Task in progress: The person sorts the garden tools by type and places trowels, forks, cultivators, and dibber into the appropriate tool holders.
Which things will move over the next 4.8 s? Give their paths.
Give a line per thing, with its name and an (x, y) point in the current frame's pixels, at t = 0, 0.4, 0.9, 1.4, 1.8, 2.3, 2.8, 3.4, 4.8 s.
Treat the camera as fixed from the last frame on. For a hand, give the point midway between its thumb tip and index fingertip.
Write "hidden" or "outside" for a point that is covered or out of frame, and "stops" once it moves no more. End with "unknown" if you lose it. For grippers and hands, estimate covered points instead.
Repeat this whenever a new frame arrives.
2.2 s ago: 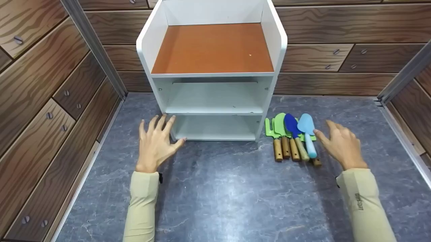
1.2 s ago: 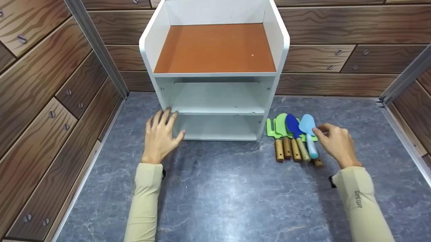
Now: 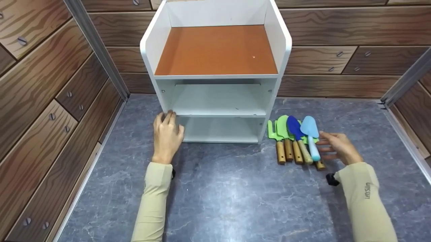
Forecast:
right hand: (322, 137) (323, 138) (323, 141) (317, 147) (314, 149) (314, 149) (315, 146) (316, 144) (314, 142)

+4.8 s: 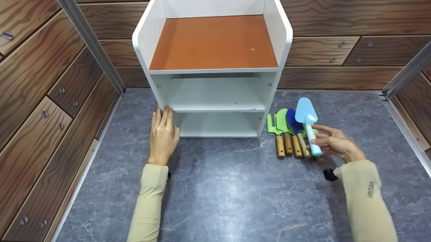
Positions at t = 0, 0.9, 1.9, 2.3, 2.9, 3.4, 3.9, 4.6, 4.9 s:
light blue plastic trowel: (308, 122) (300, 124) (291, 126) (286, 126) (280, 129) (274, 130) (267, 128) (258, 126) (253, 124)
right hand: (314, 136) (307, 140) (299, 145) (295, 146) (291, 147) (284, 147) (278, 146) (270, 143) (266, 142)

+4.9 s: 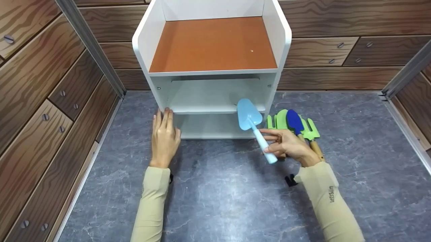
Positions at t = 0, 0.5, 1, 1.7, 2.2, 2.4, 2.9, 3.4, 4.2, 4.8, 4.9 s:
light blue plastic trowel: (253, 126) (242, 126) (230, 123) (222, 119) (217, 116) (215, 115) (210, 110) (206, 105) (187, 97) (182, 76) (181, 73)
right hand: (267, 143) (257, 143) (246, 138) (238, 136) (234, 135) (232, 134) (229, 130) (224, 126) (210, 118) (199, 99) (198, 95)

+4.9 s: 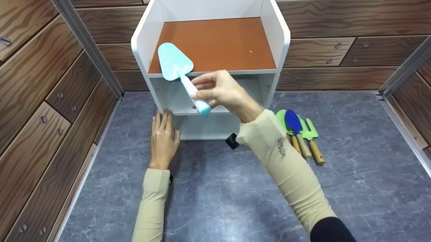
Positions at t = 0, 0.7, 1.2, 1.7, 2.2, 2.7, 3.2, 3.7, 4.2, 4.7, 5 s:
light blue plastic trowel: (181, 74) (178, 51) (177, 47) (173, 46) stops
right hand: (198, 95) (187, 67) (178, 61) (178, 61) (175, 63) (184, 65) (208, 71) (240, 91) (258, 104) (273, 110) (283, 111)

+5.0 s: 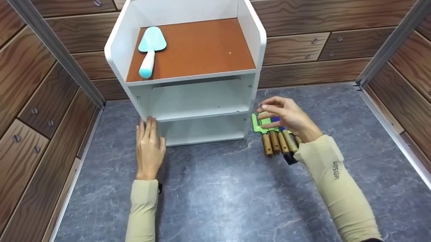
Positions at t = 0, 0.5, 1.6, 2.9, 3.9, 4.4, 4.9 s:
right hand: (267, 109) (275, 110) (289, 118) (293, 124) (293, 130) (290, 135) (290, 138)

